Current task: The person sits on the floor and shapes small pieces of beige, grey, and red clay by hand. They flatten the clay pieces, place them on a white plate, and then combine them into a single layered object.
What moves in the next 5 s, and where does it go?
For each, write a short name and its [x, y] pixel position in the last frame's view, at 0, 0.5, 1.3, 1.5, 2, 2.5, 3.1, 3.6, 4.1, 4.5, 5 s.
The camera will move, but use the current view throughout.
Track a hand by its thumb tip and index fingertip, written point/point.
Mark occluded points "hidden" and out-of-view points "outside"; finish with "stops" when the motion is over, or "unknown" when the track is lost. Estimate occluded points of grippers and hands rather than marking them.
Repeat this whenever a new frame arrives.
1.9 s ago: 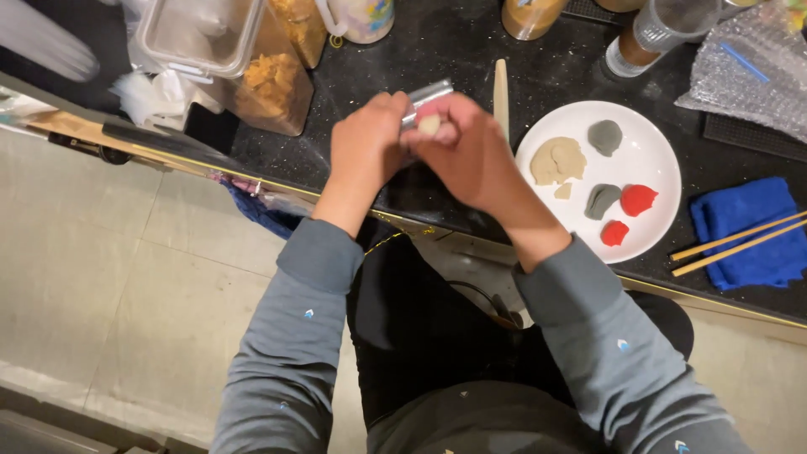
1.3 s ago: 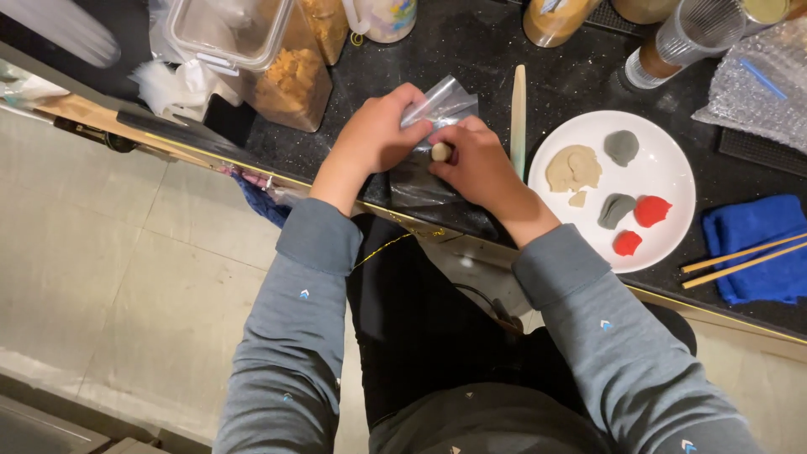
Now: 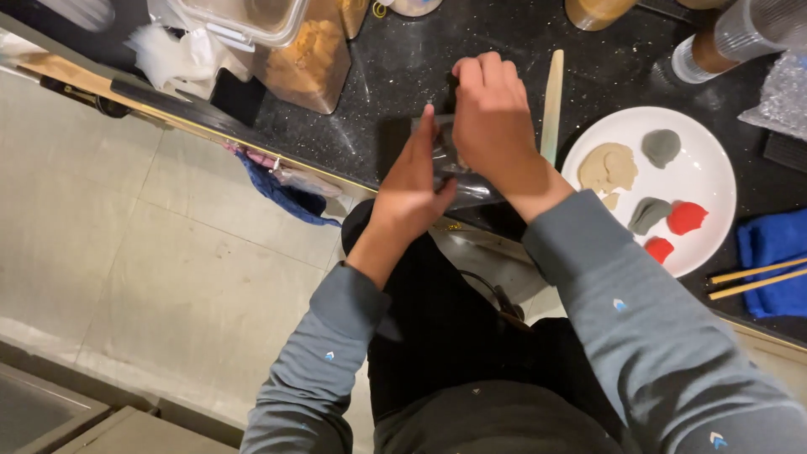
left hand: [453, 182]/[426, 109] [444, 187]/[423, 119] [444, 192]/[420, 122] [447, 193]/[418, 124] [446, 192]/[419, 124] [449, 192]/[414, 117] [452, 192]/[413, 121] [452, 193]/[413, 123] [455, 195]/[408, 122] [452, 201]/[411, 131] [461, 196]/[424, 117]
right hand: [471, 89]/[461, 72] [442, 91]/[454, 85] [449, 93]/[450, 93] [447, 91]/[450, 90] [471, 90]/[461, 92] [434, 85]/[444, 84] [457, 92]/[476, 88] [463, 81]/[484, 83] [416, 81]/[437, 82] [432, 102]/[445, 103] [481, 90]/[499, 94]

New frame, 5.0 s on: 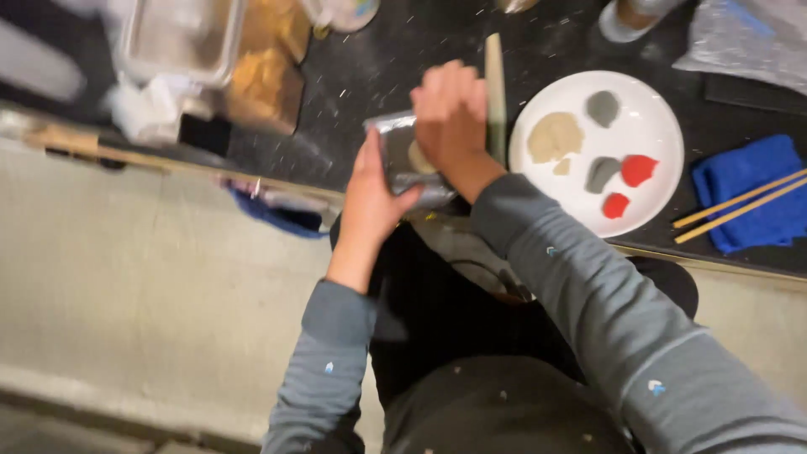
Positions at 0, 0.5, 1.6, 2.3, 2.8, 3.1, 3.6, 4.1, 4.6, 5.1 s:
clear plastic sheet: [406, 158] [406, 158] [422, 129] [401, 163] [412, 155] [415, 158] [428, 157] [393, 152] [381, 135] [381, 135]
small round beige clay piece: [421, 155] [421, 155] [403, 178] [424, 171] [438, 173] [442, 182] [443, 182] [489, 167] [587, 218] [583, 239]
left hand: [420, 190]/[371, 126] [372, 225]/[375, 220] [394, 202]/[398, 180] [419, 180]/[431, 186] [431, 182]/[440, 197] [433, 183]/[442, 195] [431, 182]/[442, 197] [342, 166]/[354, 166] [478, 172]/[475, 149] [583, 241]/[573, 219]
right hand: [414, 92]/[430, 92] [439, 208]/[444, 185] [511, 52]/[504, 80] [440, 182]/[439, 167] [441, 188]/[439, 159] [458, 165]/[449, 160] [458, 161]/[452, 163] [517, 153]/[499, 154] [587, 229]/[580, 204] [594, 236]/[589, 222]

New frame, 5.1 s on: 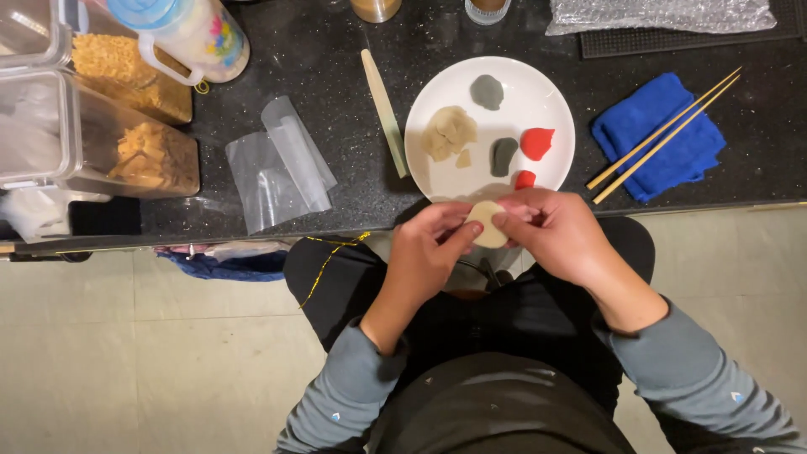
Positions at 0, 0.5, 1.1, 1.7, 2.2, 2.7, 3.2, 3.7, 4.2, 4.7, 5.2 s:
small round beige clay piece: [488, 224] [472, 187] [474, 182] [481, 186] stops
large beige clay lump: [449, 131] [463, 130] [459, 109] [448, 118] stops
elongated grey clay piece: [503, 156] [503, 156] [502, 160] [502, 163] [549, 83] [508, 157] [541, 104] [527, 125] [445, 162] [468, 166] [474, 178]
left hand: [482, 228]/[472, 208] [459, 161]/[459, 108] [453, 122]/[447, 104] [482, 187]/[476, 152] [479, 151]/[479, 129] [521, 172]/[512, 165] [536, 109]/[537, 93] [522, 132]/[518, 106] [437, 169]/[442, 144] [463, 178]/[452, 147] [467, 182]/[464, 163]
right hand: [497, 220]/[491, 207] [481, 188]/[470, 176] [492, 179]/[462, 164] [517, 164]/[494, 163] [557, 85]/[550, 70] [521, 169]/[512, 158] [563, 154]/[562, 132] [531, 135]/[531, 119] [510, 93]/[519, 65] [530, 98]/[511, 93] [516, 109]/[511, 101]

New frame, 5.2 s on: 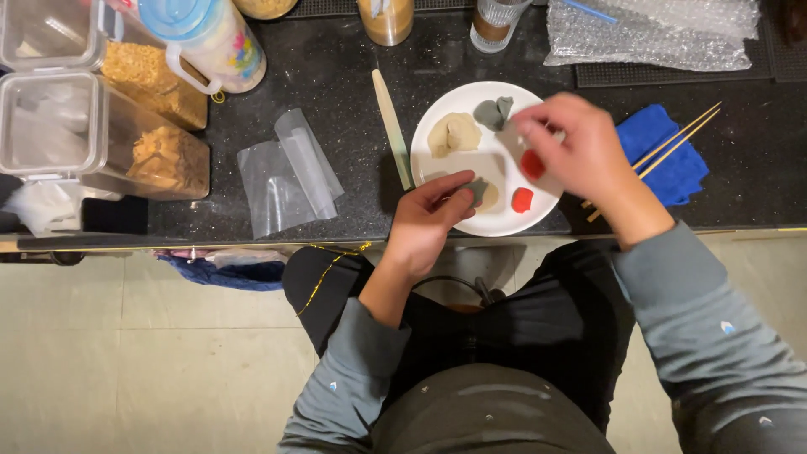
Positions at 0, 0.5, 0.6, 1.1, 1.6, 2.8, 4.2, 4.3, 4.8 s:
elongated grey clay piece: [477, 190] [466, 191] [472, 190] [509, 202] [510, 211] [497, 210] hidden hidden hidden
left hand: [470, 193]/[468, 175] [457, 198]/[468, 171] [457, 188]/[475, 168] [500, 192]/[493, 157] [504, 217]/[509, 192] [488, 215]/[500, 187] [400, 217]/[466, 194] [385, 216]/[431, 185] [371, 213]/[399, 164]
right hand: [518, 127]/[514, 119] [513, 140]/[495, 115] [525, 131]/[501, 109] [512, 215]/[521, 189] [525, 212]/[520, 195] [506, 205]/[509, 187] [429, 249]/[408, 187] [407, 273]/[391, 227] [411, 340]/[391, 272]

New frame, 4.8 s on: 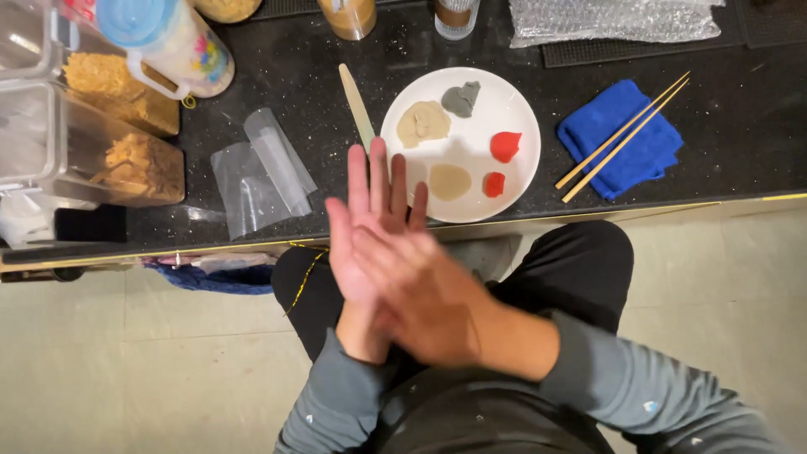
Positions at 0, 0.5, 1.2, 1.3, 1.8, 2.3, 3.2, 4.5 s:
elongated grey clay piece: hidden hidden hidden hidden hidden [429, 268] [443, 148] [450, 156]
small red clay piece: [493, 184] [493, 184] [493, 184] [493, 184] [493, 184] [493, 184] [493, 184] [470, 204]
left hand: [328, 198]/[355, 148] [365, 200]/[393, 152] [342, 198]/[379, 145] [339, 201]/[373, 148] [365, 209]/[368, 187] [401, 218]/[454, 171] [389, 216]/[383, 182] [464, 208]/[460, 189]
right hand: [361, 320]/[347, 255] [366, 339]/[330, 291] [362, 263]/[372, 182] [360, 362]/[341, 274] [364, 349]/[349, 256] [417, 192]/[455, 126] [460, 153]/[459, 143] [465, 205]/[476, 191]

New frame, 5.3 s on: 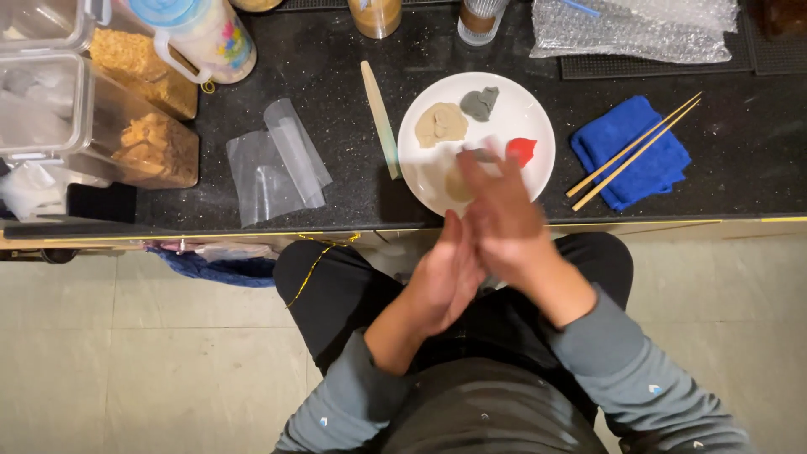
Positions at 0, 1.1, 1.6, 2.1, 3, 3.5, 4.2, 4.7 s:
elongated grey clay piece: [482, 159] [482, 159] [482, 159] [482, 159] [482, 159] [500, 158] [499, 218] [503, 254]
small red clay piece: hidden hidden [450, 264] [461, 249] [481, 223] [550, 232] [539, 220] [524, 241]
left hand: [451, 208]/[503, 194] [392, 234]/[424, 194] [415, 201]/[464, 176] [452, 232]/[437, 201] [407, 176]/[426, 162] [486, 152]/[486, 146] [500, 226]/[490, 201] [513, 265]/[495, 231]
right hand: [475, 199]/[456, 149] [377, 297]/[355, 231] [489, 232]/[486, 158] [414, 216]/[444, 163] [515, 204]/[488, 188] [552, 235]/[554, 197] [538, 242]/[539, 189] [534, 263]/[540, 222]

